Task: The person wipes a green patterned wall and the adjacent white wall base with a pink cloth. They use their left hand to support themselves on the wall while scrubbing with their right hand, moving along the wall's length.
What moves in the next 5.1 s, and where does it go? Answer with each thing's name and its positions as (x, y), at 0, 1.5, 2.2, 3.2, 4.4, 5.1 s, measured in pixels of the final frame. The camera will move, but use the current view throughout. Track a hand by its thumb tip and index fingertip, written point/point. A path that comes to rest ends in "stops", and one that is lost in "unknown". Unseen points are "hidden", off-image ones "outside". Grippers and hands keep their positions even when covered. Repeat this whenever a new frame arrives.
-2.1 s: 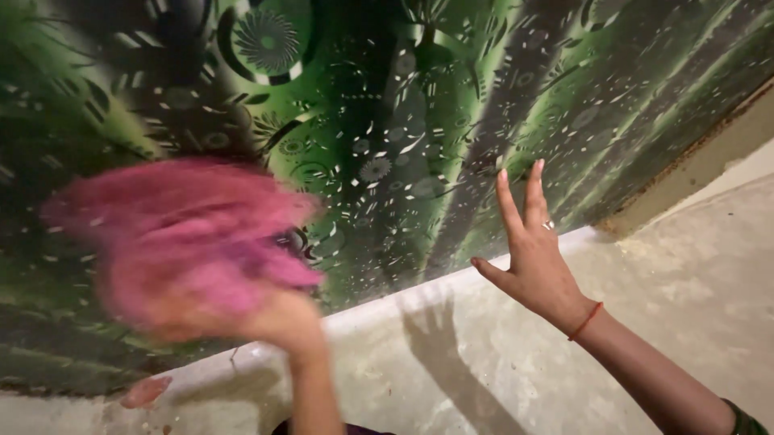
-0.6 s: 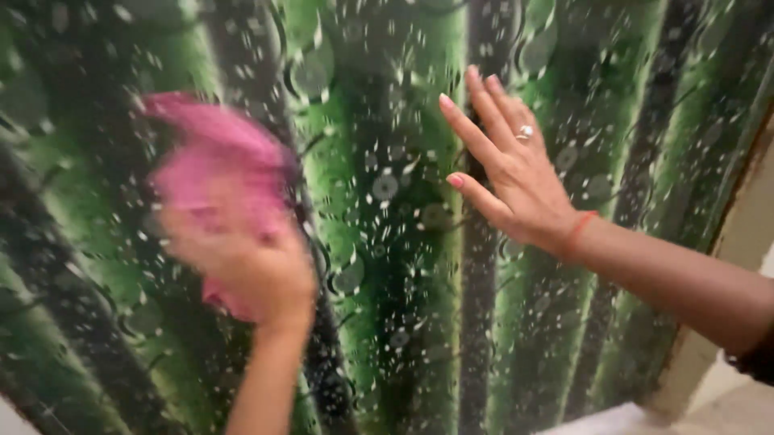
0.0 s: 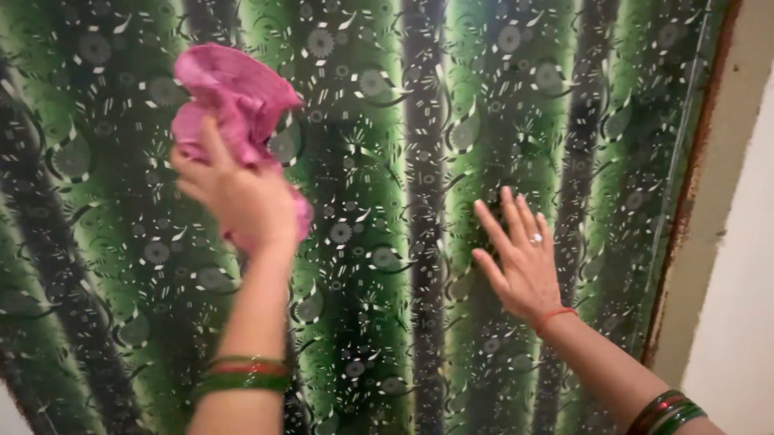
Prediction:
pink cloth: (238, 127) (433, 122) (564, 142) (132, 128) outside outside
left hand: (269, 161)/(237, 122) (463, 144)/(460, 100) (575, 164)/(598, 140) (190, 176)/(162, 150) outside outside
right hand: (478, 249)/(482, 202) (562, 308)/(577, 268) (560, 326)/(576, 284) (453, 248)/(463, 197) (362, 295)/(355, 240) (167, 355)/(140, 293)

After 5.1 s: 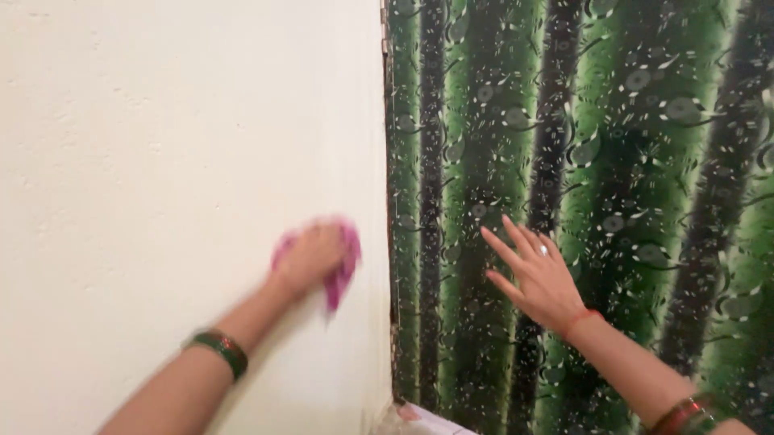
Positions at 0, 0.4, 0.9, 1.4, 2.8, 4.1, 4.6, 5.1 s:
pink cloth: (322, 256) (353, 170) (362, 268) (279, 366) outside outside outside outside
left hand: (333, 258)/(335, 252) (368, 174)/(372, 161) (373, 265)/(372, 263) (279, 378)/(294, 338) outside outside unknown
right hand: (489, 273)/(486, 228) (519, 327)/(512, 281) (540, 351)/(526, 303) (561, 345)/(545, 292) unknown

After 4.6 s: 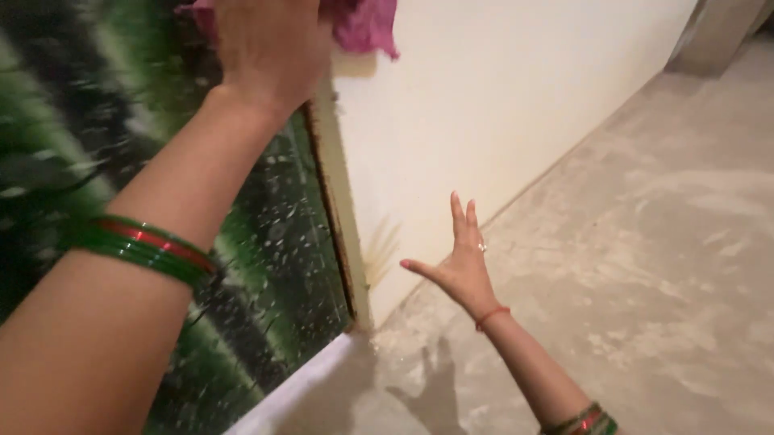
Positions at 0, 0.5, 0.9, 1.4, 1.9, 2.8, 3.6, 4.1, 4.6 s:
pink cloth: (290, 169) (335, 220) (368, 116) (363, 172) (406, 126) (386, 172) (387, 221) (375, 238) (338, 313)
right hand: (398, 267)/(453, 195) (428, 299)/(478, 249) (434, 313)/(478, 266) (445, 313)/(480, 269) (451, 321)/(483, 274) (453, 331)/(476, 283) (455, 338)/(472, 289) (451, 337)/(470, 291) (450, 341)/(464, 293)

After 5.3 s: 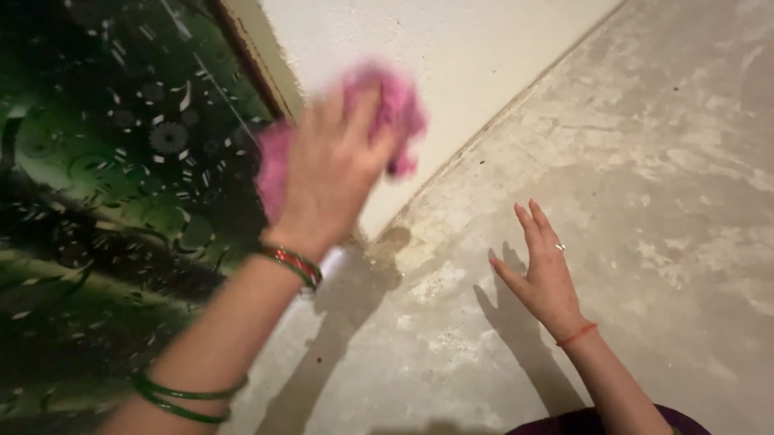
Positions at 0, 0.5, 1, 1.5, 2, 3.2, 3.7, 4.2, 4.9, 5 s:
pink cloth: (341, 135) (361, 203) (372, 33) (354, 180) (352, 225) (319, 220) (402, 206) (341, 268) (369, 205) (351, 230)
left hand: (365, 144)/(382, 114) (396, 197)/(404, 171) (478, 50)/(468, 18) (387, 190)/(400, 159) (369, 229)/(381, 214) (326, 226)/(305, 202) (377, 247)/(383, 212) (383, 265)/(381, 243) (396, 209)/(405, 181) (379, 232)/(385, 209)
right hand: (494, 261)/(519, 207) (492, 266)/(518, 213) (463, 305)/(475, 248) (464, 301)/(482, 245) (467, 302)/(485, 245) (454, 304)/(466, 249) (462, 304)/(474, 250) (469, 303)/(479, 253) (483, 296)/(499, 247) (483, 295)/(499, 247)

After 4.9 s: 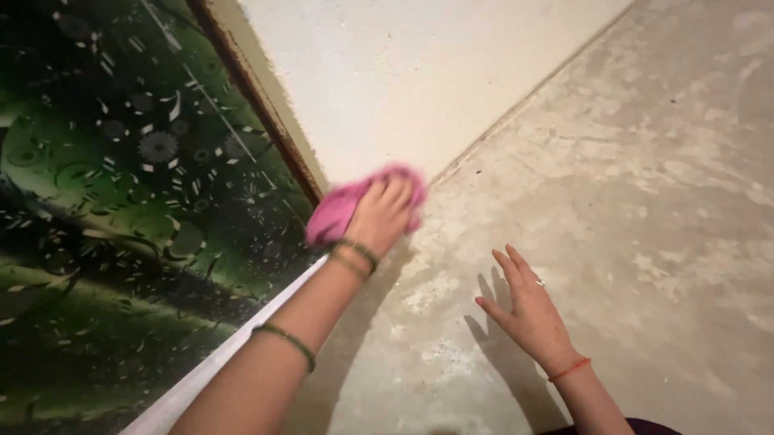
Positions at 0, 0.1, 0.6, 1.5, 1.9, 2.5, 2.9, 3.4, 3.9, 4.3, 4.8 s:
pink cloth: (365, 205) (346, 231) (401, 139) (345, 237) (281, 54) (310, 85) (360, 291) (393, 77) (389, 164) (403, 203) (326, 71)
left hand: (393, 210)/(402, 182) (375, 233)/(381, 210) (408, 150)/(438, 123) (367, 241)/(379, 219) (300, 114)/(323, 85) (307, 136)/(331, 109) (366, 283)/(387, 264) (415, 101)/(427, 73) (415, 169)/(423, 147) (437, 214)/(440, 187) (353, 117)/(390, 64)
right hand: (478, 301)/(496, 252) (478, 301)/(496, 252) (478, 306)/(492, 256) (480, 305)/(492, 258) (479, 306)/(491, 257) (474, 311)/(485, 262) (477, 327)/(481, 278) (476, 334)/(478, 286) (476, 335)/(477, 289) (480, 338)/(479, 295) (481, 272)/(517, 221)

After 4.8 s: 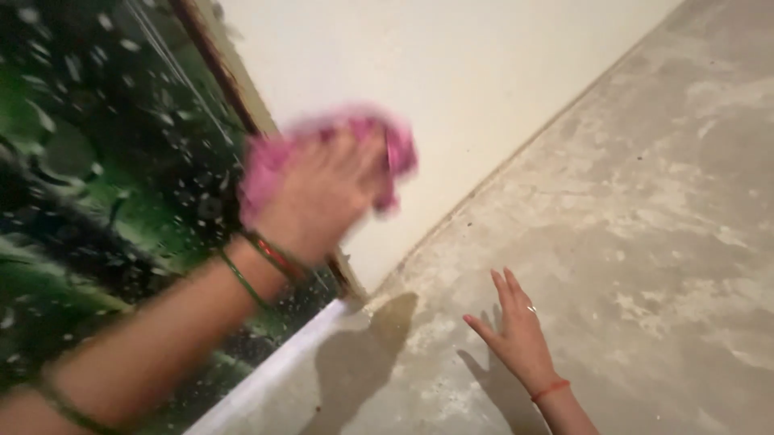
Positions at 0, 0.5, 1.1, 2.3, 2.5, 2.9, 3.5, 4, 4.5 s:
pink cloth: (327, 163) (325, 137) (386, 36) outside (338, 148) outside outside (315, 156) (425, 134)
left hand: (347, 194)/(373, 156) (372, 175)/(367, 141) (417, 49)/(426, 26) outside (355, 156)/(377, 137) outside (245, 4)/outside (336, 166)/(353, 146) (450, 146)/(454, 126)
right hand: (466, 318)/(494, 271) (475, 318)/(494, 283) (472, 352)/(474, 312) (472, 336)/(469, 297) (466, 345)/(461, 306) (461, 353)/(453, 316) (460, 362)/(450, 325) (463, 368)/(452, 331) (482, 370)/(470, 346)

